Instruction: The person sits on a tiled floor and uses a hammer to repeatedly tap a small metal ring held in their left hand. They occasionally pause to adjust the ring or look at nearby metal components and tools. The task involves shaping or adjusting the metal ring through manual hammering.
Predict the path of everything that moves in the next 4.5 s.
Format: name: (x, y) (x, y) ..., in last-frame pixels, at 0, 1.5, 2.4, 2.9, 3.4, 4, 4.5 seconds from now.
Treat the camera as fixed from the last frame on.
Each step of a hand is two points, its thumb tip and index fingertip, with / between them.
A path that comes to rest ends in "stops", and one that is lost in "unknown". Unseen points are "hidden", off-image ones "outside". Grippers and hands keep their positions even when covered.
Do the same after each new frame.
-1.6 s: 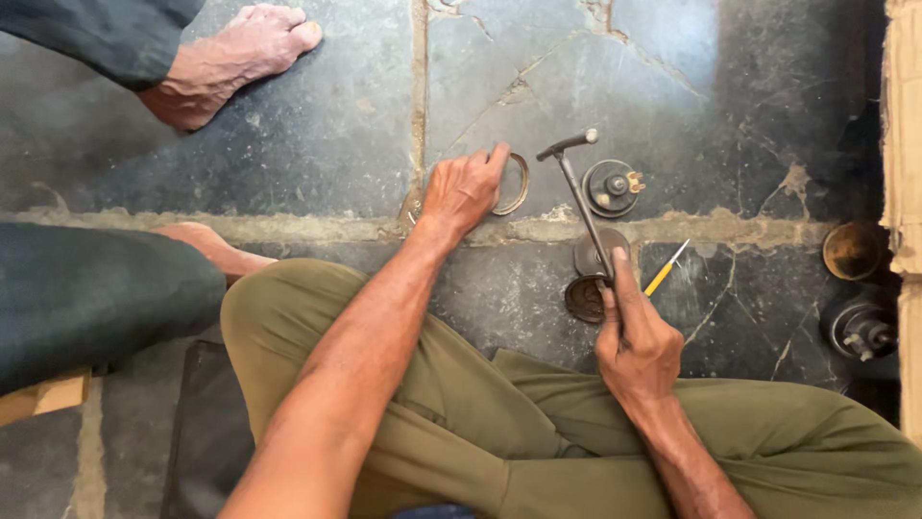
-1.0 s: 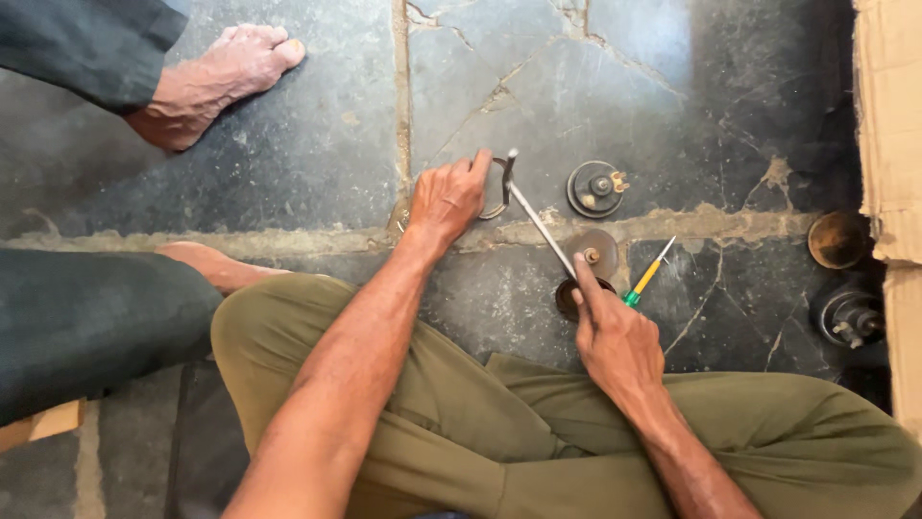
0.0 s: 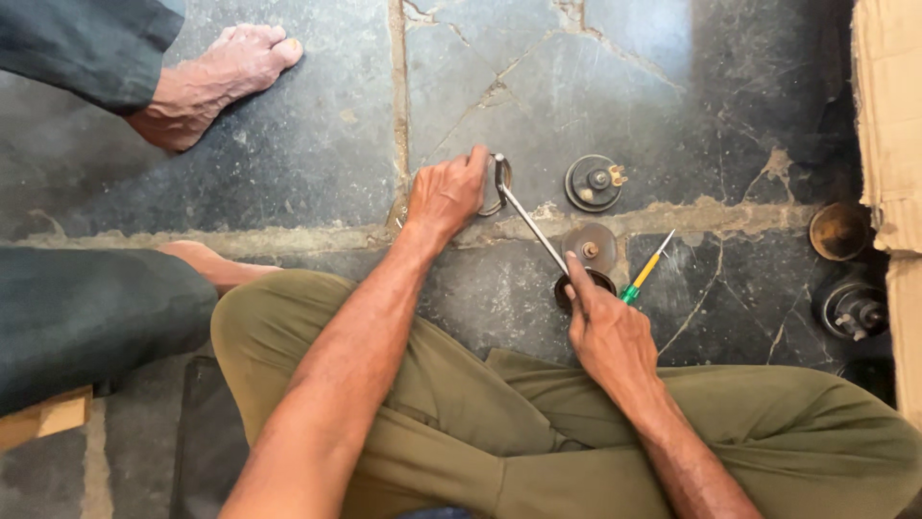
metal T-handle wrench: (539, 235) (570, 221) (567, 220) (538, 240) (525, 243) (584, 221) (566, 223)
left hand: (481, 164)/(476, 161) (464, 175)/(471, 164) (463, 172)/(468, 162) (464, 169)/(469, 158) (466, 165)/(462, 159) (481, 162)/(463, 173) (482, 161)/(462, 174)
right hand: (572, 297)/(569, 258) (585, 293)/(591, 249) (581, 290)/(588, 246) (571, 293)/(572, 250) (560, 301)/(560, 261) (585, 288)/(595, 245) (577, 290)/(586, 247)

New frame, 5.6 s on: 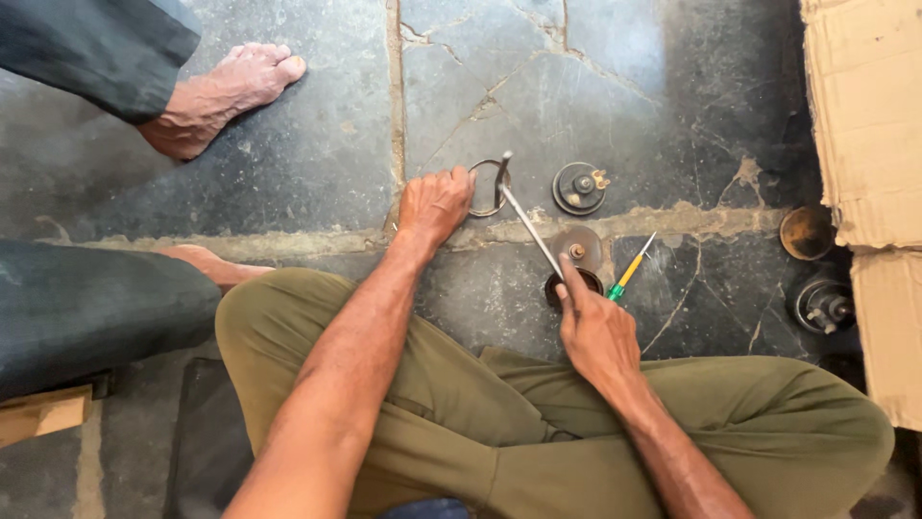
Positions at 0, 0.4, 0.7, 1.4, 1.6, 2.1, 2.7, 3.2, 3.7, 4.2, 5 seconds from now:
thin metal ring: (486, 189) (486, 190) (486, 190) (359, 284) (333, 347) (512, 375) (517, 382) (459, 297) (458, 304) (458, 280) (453, 286)
metal T-handle wrench: (536, 235) (528, 244) (536, 243) (489, 215) (426, 273) (571, 259) (634, 299) (663, 314) (544, 333) (518, 332) (498, 340)
left hand: (473, 175)/(456, 187) (474, 176)/(456, 190) (473, 175)/(455, 188) (348, 303)/(355, 306) (333, 364)/(340, 359) (490, 393)/(479, 363) (502, 407)/(494, 377) (435, 336)/(438, 317) (434, 322)/(427, 284) (434, 294)/(435, 267) (429, 297)/(429, 257)
right hand: (561, 291)/(564, 254) (561, 298)/(560, 261) (562, 296)/(563, 259) (479, 286)/(477, 271) (440, 331)/(435, 317) (562, 306)/(555, 300) (615, 336)/(608, 311) (629, 369)/(631, 335) (546, 417)/(552, 382) (535, 412)/(544, 367) (527, 417)/(527, 370)

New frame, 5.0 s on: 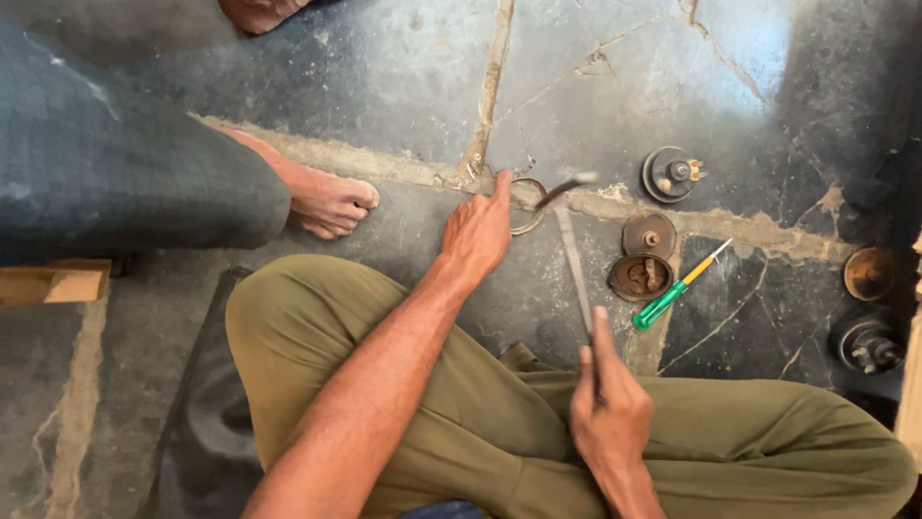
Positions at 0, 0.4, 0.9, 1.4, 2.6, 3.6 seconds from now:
metal T-handle wrench: (576, 274) (568, 269) (575, 273) (582, 269) (609, 276) (557, 275)
right hand: (588, 354)/(603, 310) (581, 353)/(595, 309) (586, 355)/(601, 311) (586, 356)/(604, 311) (614, 374)/(631, 327) (586, 364)/(592, 314)

